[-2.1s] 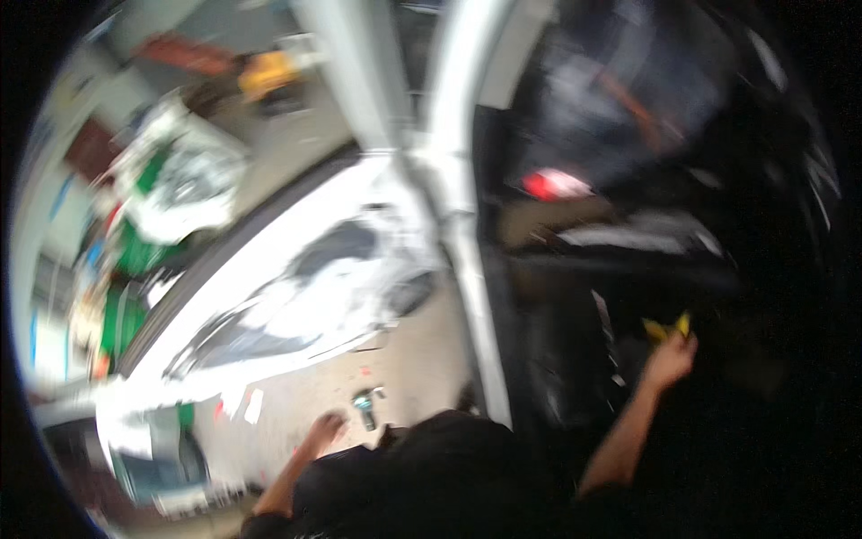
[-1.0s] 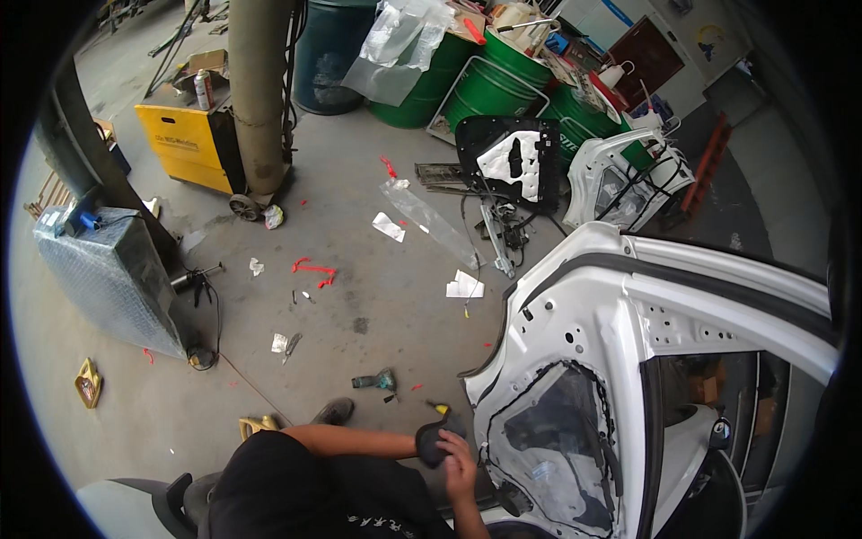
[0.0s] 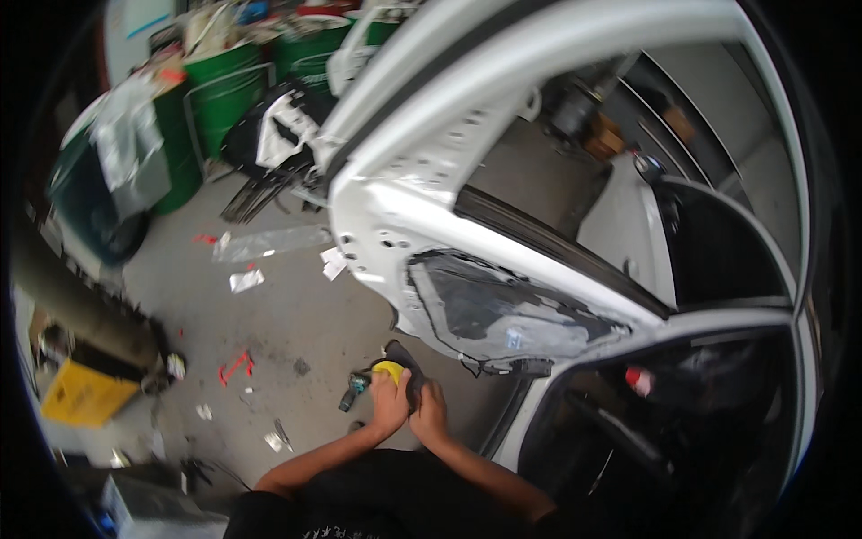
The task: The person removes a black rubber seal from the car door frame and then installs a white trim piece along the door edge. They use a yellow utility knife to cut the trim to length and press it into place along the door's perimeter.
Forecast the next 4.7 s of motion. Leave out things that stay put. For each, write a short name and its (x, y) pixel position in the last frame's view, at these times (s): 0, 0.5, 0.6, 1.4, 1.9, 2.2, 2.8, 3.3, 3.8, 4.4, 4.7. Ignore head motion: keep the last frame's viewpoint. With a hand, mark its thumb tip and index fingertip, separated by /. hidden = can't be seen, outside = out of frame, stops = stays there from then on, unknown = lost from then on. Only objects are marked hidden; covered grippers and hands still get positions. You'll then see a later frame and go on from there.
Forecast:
yellow and gray cloth: (396, 371) (430, 383) (466, 387) (541, 402) (601, 477) (630, 490) stops
thin curved white trim strip: hidden hidden hidden (635, 537) (635, 537) (635, 537) (635, 537) (635, 537) (635, 529) (635, 518) (636, 510)
left hand: (407, 374)/(398, 376) (442, 418)/(443, 409) (461, 425)/(471, 411) (543, 393)/(539, 399) (555, 422)/(547, 421) (511, 404)/(502, 404) (446, 394)/(444, 396) (440, 425)/(435, 426) (408, 439)/(392, 431) (451, 420)/(438, 418) (527, 408)/(520, 411)
right hand: (412, 393)/(416, 386) (451, 372)/(446, 383) (491, 380)/(476, 385) (533, 426)/(546, 403) (605, 486)/(604, 487) (584, 509)/(580, 520) (560, 516)/(555, 525) (608, 522)/(613, 528) (628, 508)/(631, 513) (631, 527)/(629, 530) (621, 493)/(617, 489)

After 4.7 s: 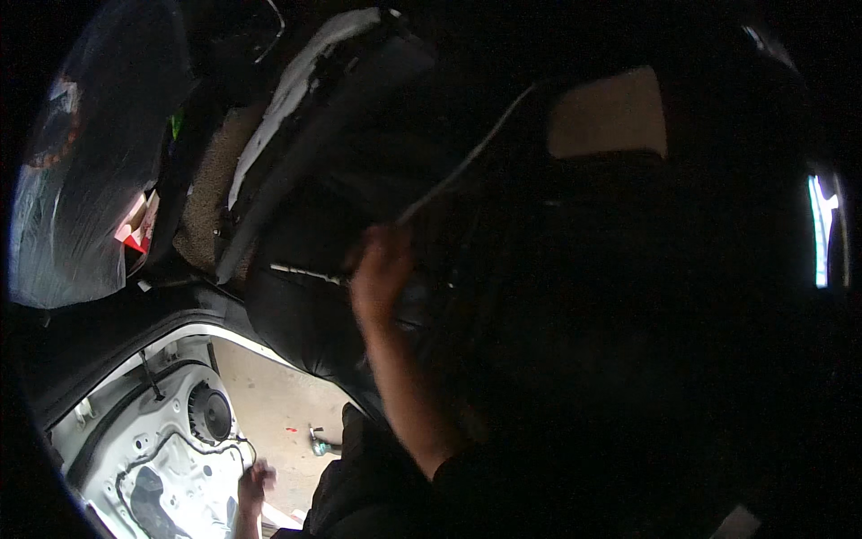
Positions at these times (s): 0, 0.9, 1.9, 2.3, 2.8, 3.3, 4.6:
thin curved white trim strip: (451, 175) (321, 377) outside outside outside (432, 538) (478, 523)
black rubber seal strip: hidden (443, 304) outside outside outside (399, 531) (459, 521)
white rear car door with bare inner panel: (155, 485) (155, 485) (155, 485) (155, 485) (155, 485) (155, 485) (219, 509)
left hand: (260, 469)/(266, 469) (309, 444)/(322, 443) outside outside outside outside unknown
right hand: (380, 231)/(369, 232) (430, 322)/(428, 321) outside outside outside (432, 533)/(429, 526) (476, 527)/(476, 522)

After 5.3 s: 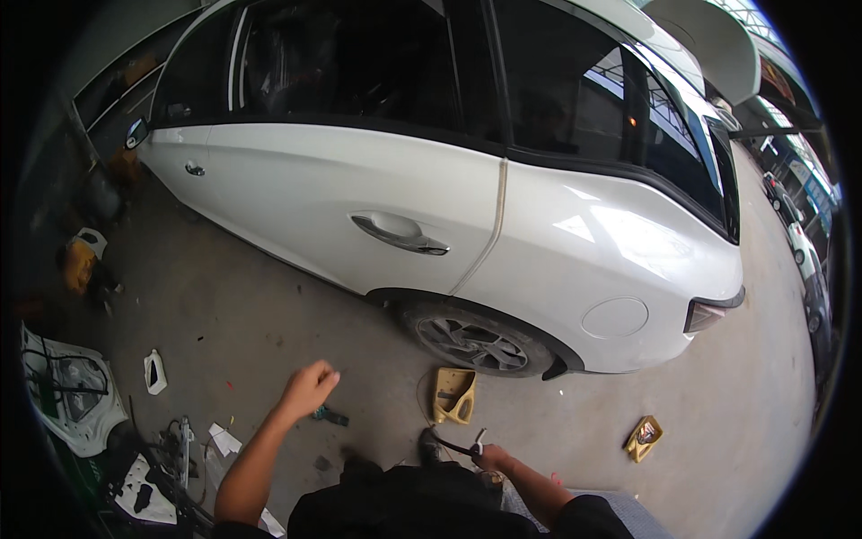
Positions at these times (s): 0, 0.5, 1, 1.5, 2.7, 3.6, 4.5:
thin curved white trim strip: (480, 442) (398, 386) (348, 357) (325, 329) (261, 406) (236, 328) (209, 308)
black rubber seal strip: (455, 447) (316, 396) (307, 343) (296, 335) (229, 375) (195, 294) (165, 251)
white front car door with mirror: (182, 146) (182, 146) (182, 146) (182, 146) (160, 170) (105, 226) (107, 220)
left hand: (338, 379)/(331, 381) (299, 438)/(300, 438) (240, 423)/(243, 426) (168, 288)/(168, 286) (168, 214)/(168, 210) (86, 297)/(80, 292) (133, 273)/(142, 277)
right hand: (471, 458)/(473, 457) (359, 404)/(355, 395) (323, 354)/(330, 349) (298, 334)/(310, 339) (223, 391)/(227, 399) (200, 316)/(204, 309) (173, 282)/(170, 274)

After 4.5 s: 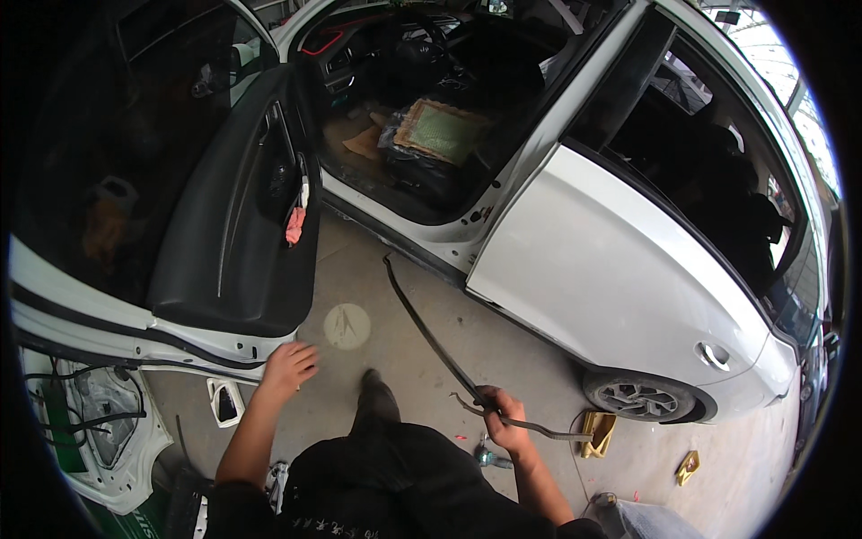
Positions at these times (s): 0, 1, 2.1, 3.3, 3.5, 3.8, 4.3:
thin curved white trim strip: (519, 423) (481, 136) (466, 121) stops
black rubber seal strip: (431, 340) (374, 103) (511, 192) (513, 209) (510, 207) (512, 203) (519, 191)
white front car door with mirror: (202, 222) (264, 97) (264, 97) hidden hidden hidden hidden
left hand: (290, 342)/(305, 345) (372, 118)/(378, 120) (510, 178)/(519, 185) (552, 170)/(535, 173) (554, 169)/(535, 173) (555, 173)/(535, 176) (559, 155)/(554, 170)
right hand: (493, 409)/(482, 395) (454, 97)/(459, 104) (489, 207)/(494, 208) (495, 220)/(492, 230) (491, 215)/(488, 227) (492, 213)/(491, 223) (504, 197)/(501, 207)

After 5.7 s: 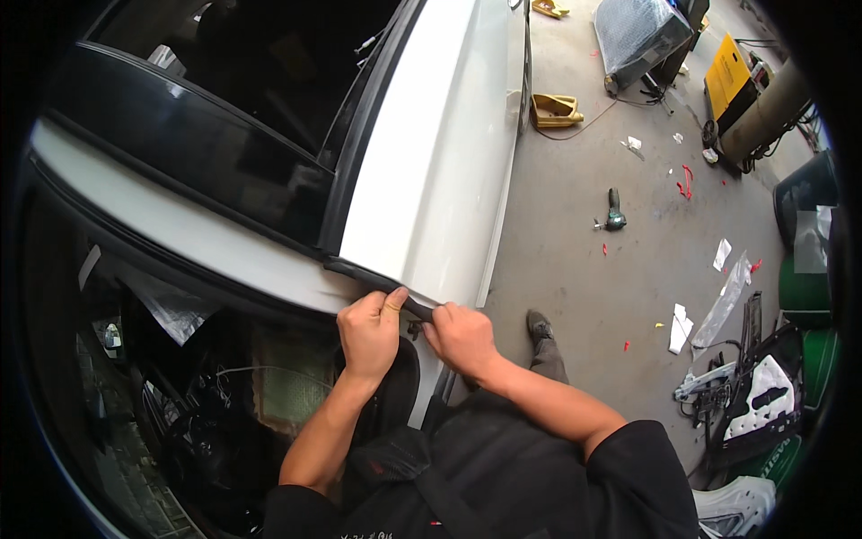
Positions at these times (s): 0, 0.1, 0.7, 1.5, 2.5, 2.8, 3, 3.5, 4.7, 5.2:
black rubber seal strip: (418, 309) (418, 309) (431, 308) (457, 276) (464, 272) (466, 270) (468, 277) (390, 314) (361, 332) (393, 319)
left hand: (402, 288)/(386, 315) (404, 288)/(387, 314) (424, 303)/(410, 319) (459, 306)/(450, 306) (463, 307)/(451, 314) (464, 307)/(452, 309) (470, 315)/(462, 306) (468, 320)/(456, 319) (468, 316)/(461, 312) (464, 308)/(456, 308)
right hand: (427, 327)/(441, 325) (430, 326)/(445, 322) (442, 319)/(456, 314) (469, 315)/(481, 316) (476, 315)/(488, 318) (477, 315)/(486, 317) (478, 318)/(488, 319) (530, 363)/(537, 362) (495, 341)/(497, 334) (473, 322)/(478, 313)

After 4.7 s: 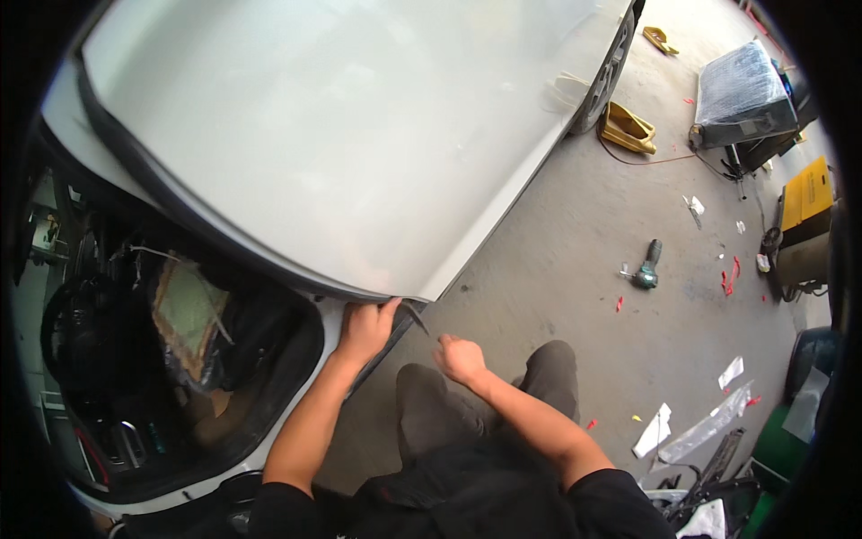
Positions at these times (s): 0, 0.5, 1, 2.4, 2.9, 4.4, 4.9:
black rubber seal strip: (236, 252) (297, 257) (294, 248) (298, 257) (288, 239) (290, 227) (280, 212)
left hand: (398, 300)/(393, 290) (401, 287)/(391, 283) (411, 290)/(400, 283) (413, 294)/(408, 292) (419, 294)/(411, 292) stops
right hand: (436, 352)/(443, 344) (420, 314)/(432, 305) (437, 304)/(443, 307) (425, 304)/(421, 306) (431, 309)/(435, 297) (423, 303)/(427, 305) (425, 304)/(428, 307)

